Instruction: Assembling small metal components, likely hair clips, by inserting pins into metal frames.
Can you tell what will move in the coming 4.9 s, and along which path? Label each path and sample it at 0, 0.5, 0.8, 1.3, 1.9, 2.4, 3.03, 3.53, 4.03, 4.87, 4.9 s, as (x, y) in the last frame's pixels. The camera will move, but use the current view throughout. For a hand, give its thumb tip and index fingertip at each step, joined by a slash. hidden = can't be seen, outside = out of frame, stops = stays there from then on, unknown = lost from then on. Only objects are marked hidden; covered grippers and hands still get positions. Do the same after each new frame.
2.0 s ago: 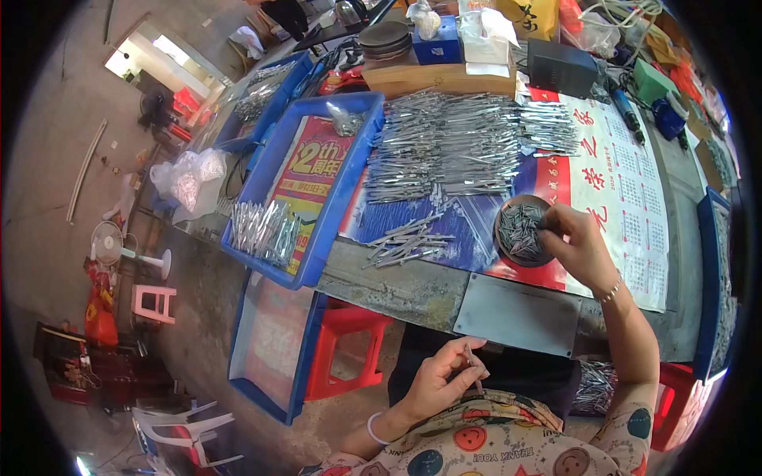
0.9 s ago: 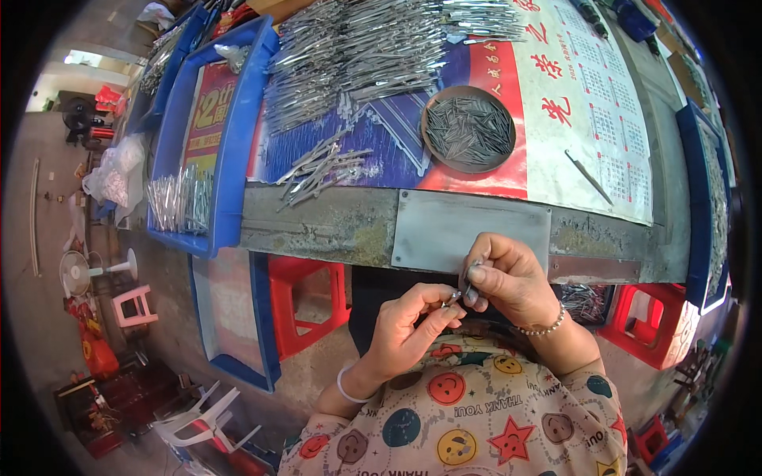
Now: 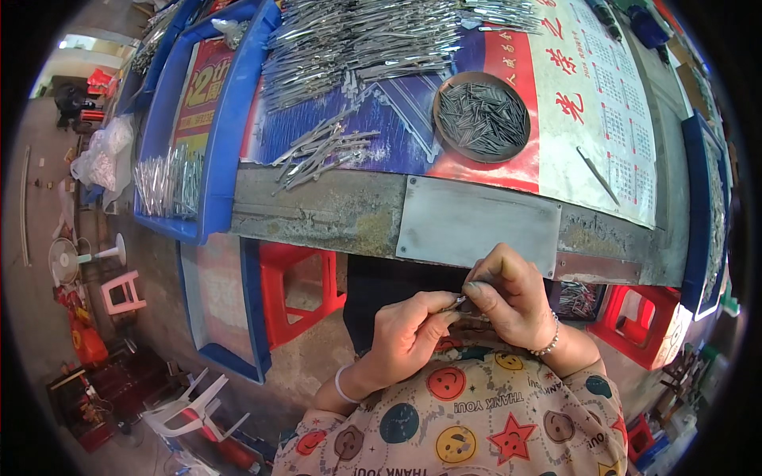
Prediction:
silver metal clip frame: (454, 303) (456, 313) (455, 318) (448, 321) (445, 324) (439, 322) (439, 319) (436, 324) (435, 327) (438, 335) (438, 335)
small dark hand tool: (469, 297) (474, 309) (472, 317) (461, 322) (459, 326) (454, 327) (453, 323) (452, 326) (451, 328) (460, 313) (461, 314)
small dark metal pin: (462, 299) (464, 309) (462, 316) hidden hidden hidden hidden hidden hidden (451, 319) (451, 320)
left hand: (451, 314)/(450, 299) (442, 314)/(449, 301) (453, 327)/(453, 313) (436, 323)/(442, 308) (440, 331)/(442, 319) (434, 334)/(435, 319) (437, 324)/(436, 314) (430, 324)/(431, 316) (431, 328)/(430, 320) (437, 320)/(444, 333) (438, 320)/(446, 333)
right hand: (468, 287)/(481, 285) (470, 304)/(484, 299) (468, 304)/(485, 304) (461, 305)/(475, 307) (456, 307)/(470, 311) (447, 306)/(462, 310) (454, 300)/(463, 305) (447, 311)/(463, 314) (444, 316)/(460, 316) (458, 304)/(464, 305) (459, 303)/(464, 306)

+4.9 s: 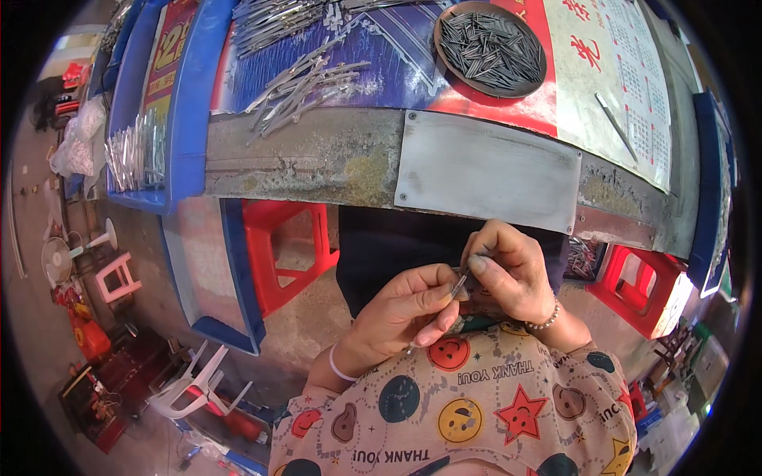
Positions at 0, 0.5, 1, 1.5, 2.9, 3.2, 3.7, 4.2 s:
silver metal clip frame: (446, 300) (451, 291) (488, 283) (518, 271) hidden hidden hidden hidden
small dark hand tool: (472, 274) hidden hidden hidden (584, 216) (578, 216) (582, 209) (590, 177)
small dark metal pin: (461, 281) (463, 273) (498, 265) (525, 253) hidden hidden hidden hidden
left hand: (446, 282)/(456, 297) (450, 275)/(460, 286) (486, 269)/(494, 279) (515, 257)/(522, 270) (266, 73)/(266, 64) (271, 99)/(269, 82) (283, 108)/(287, 86) (246, 128)/(246, 94)
right hand: (469, 261)/(475, 264) (468, 259)/(474, 262) (502, 251)/(505, 258) (530, 240)/(529, 245) (585, 211)/(591, 211) (588, 206)/(591, 207) (588, 196)/(592, 199) (580, 176)/(590, 169)

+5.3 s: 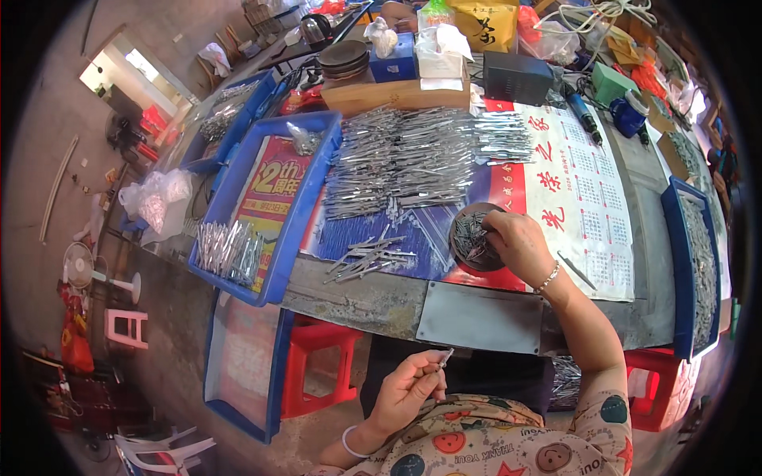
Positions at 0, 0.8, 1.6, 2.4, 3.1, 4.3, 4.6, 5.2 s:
silver metal clip frame: (442, 362) (447, 370) (456, 378) (456, 378) (458, 380) (457, 375) (467, 372) (493, 359)
small dark hand tool: hidden (475, 318) (473, 349) (477, 348) (480, 348) (471, 360) (479, 358) (505, 350)
small dark metal pin: hidden (477, 321) (465, 367) (467, 369) (467, 370) (464, 373) (472, 370) (498, 358)
left hand: (434, 377)/(443, 355) (442, 378)/(452, 365) (452, 383)/(460, 374) (448, 384)/(457, 374) (451, 386)/(458, 377) (440, 389)/(450, 367) (452, 387)/(458, 365) (469, 375)/(487, 349)
right hand: (494, 236)/(491, 227) (478, 322)/(481, 320) (477, 367)/(466, 363) (477, 365)/(475, 351) (477, 369)/(477, 355) (469, 368)/(476, 370) (478, 366)/(484, 370) (504, 354)/(505, 359)

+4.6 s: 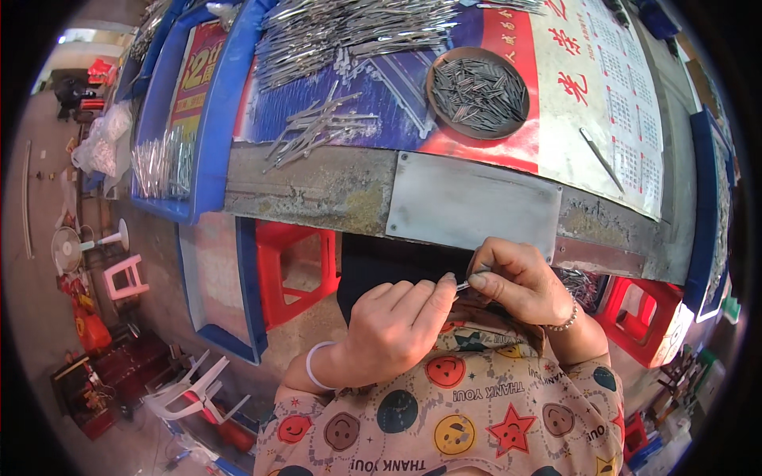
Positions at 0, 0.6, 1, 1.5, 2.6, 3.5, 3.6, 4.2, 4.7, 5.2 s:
silver metal clip frame: (458, 287) (495, 272) (518, 219) outside hidden hidden hidden hidden hidden hidden
silver metal clip frame: hidden hidden hidden hidden hidden (303, 107) (287, 105) (400, 278) (417, 271) (430, 268)
small dark hand tool: (475, 267) (511, 259) (597, 237) (590, 245) (582, 233) (589, 228) (585, 225) hidden hidden (508, 105)
small dark metal pin: (466, 284) (501, 270) (529, 217) hidden hidden hidden hidden hidden hidden hidden
left hand: (439, 305)/(446, 277) (461, 293)/(487, 259) (495, 234)/(513, 209) outside (297, 110)/(297, 100) (291, 120)/(295, 92) (280, 134)/(278, 100) (398, 300)/(399, 267) (413, 294)/(421, 266) (425, 286)/(431, 258)
right hand: (474, 280)/(481, 283) (510, 266)/(510, 271) (598, 238)/(595, 231) (583, 243)/(590, 240) (588, 225)/(588, 229) (583, 221)/(588, 226) (580, 219)/(585, 219) (499, 99)/(496, 82) (501, 91)/(503, 81) (503, 108)/(509, 104)

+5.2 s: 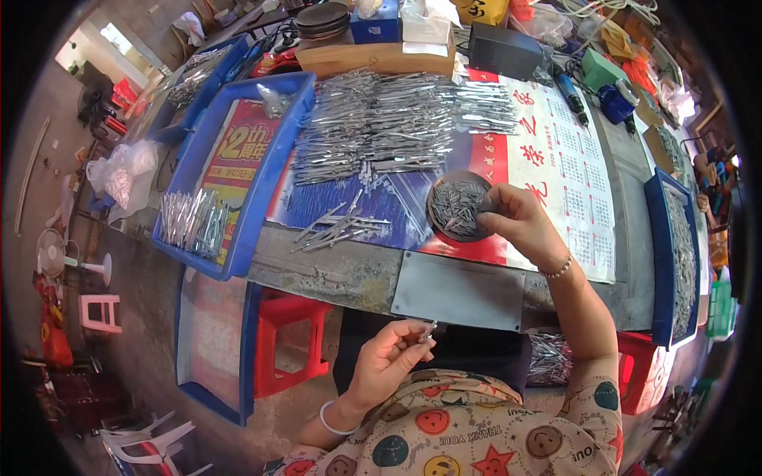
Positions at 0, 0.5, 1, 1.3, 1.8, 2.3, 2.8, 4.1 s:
silver metal clip frame: (426, 334) (429, 337) (434, 342) (432, 337) (434, 339) (431, 350) (426, 341) (449, 332)
small dark hand tool: (485, 215) (455, 305) (444, 313) (446, 300) (435, 310) (435, 321) (443, 326) (463, 323)
small dark metal pin: (479, 217) (456, 305) (447, 305) (448, 306) (437, 323) (435, 336) (437, 336) (457, 328)
left hand: (422, 348)/(426, 327) (423, 349)/(430, 333) (429, 351)/(434, 342) (429, 347)/(433, 338) (428, 348)/(434, 340) (424, 360)/(431, 354) (414, 349)/(415, 337) (437, 343)/(440, 326)
right hand: (481, 218)/(485, 214) (457, 307)/(457, 306) (451, 307)/(439, 307) (454, 303)/(433, 311) (444, 310)/(420, 319) (439, 328)/(424, 332) (445, 331)/(441, 328) (466, 320)/(468, 323)

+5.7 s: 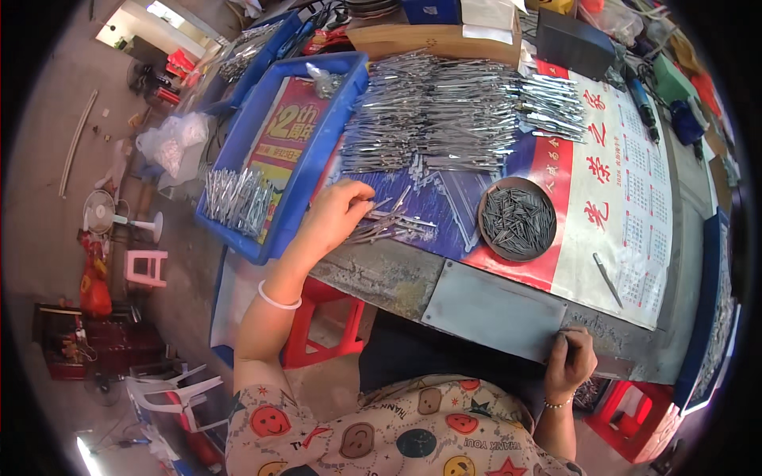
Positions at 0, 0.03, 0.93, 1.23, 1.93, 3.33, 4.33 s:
silver metal clip frame: hidden hidden (341, 204) (319, 284) (424, 362) (435, 348) (457, 356)
small dark hand tool: (560, 340) (559, 341) (558, 323) hidden hidden (502, 270) (474, 341)
small dark metal pin: hidden hidden hidden hidden hidden (495, 261) (476, 336)
left hand: (370, 203)/(370, 193) (367, 205)/(368, 194) (324, 213)/(329, 193) (331, 297)/(331, 283) (428, 371)/(439, 367) (428, 361)/(442, 345) (445, 366)/(459, 355)
right hand: (560, 336)/(563, 337) (561, 335)/(563, 336) (557, 323)/(562, 321) (543, 245)/(545, 220) (537, 215)/(537, 210) (508, 267)/(495, 264) (487, 329)/(465, 334)

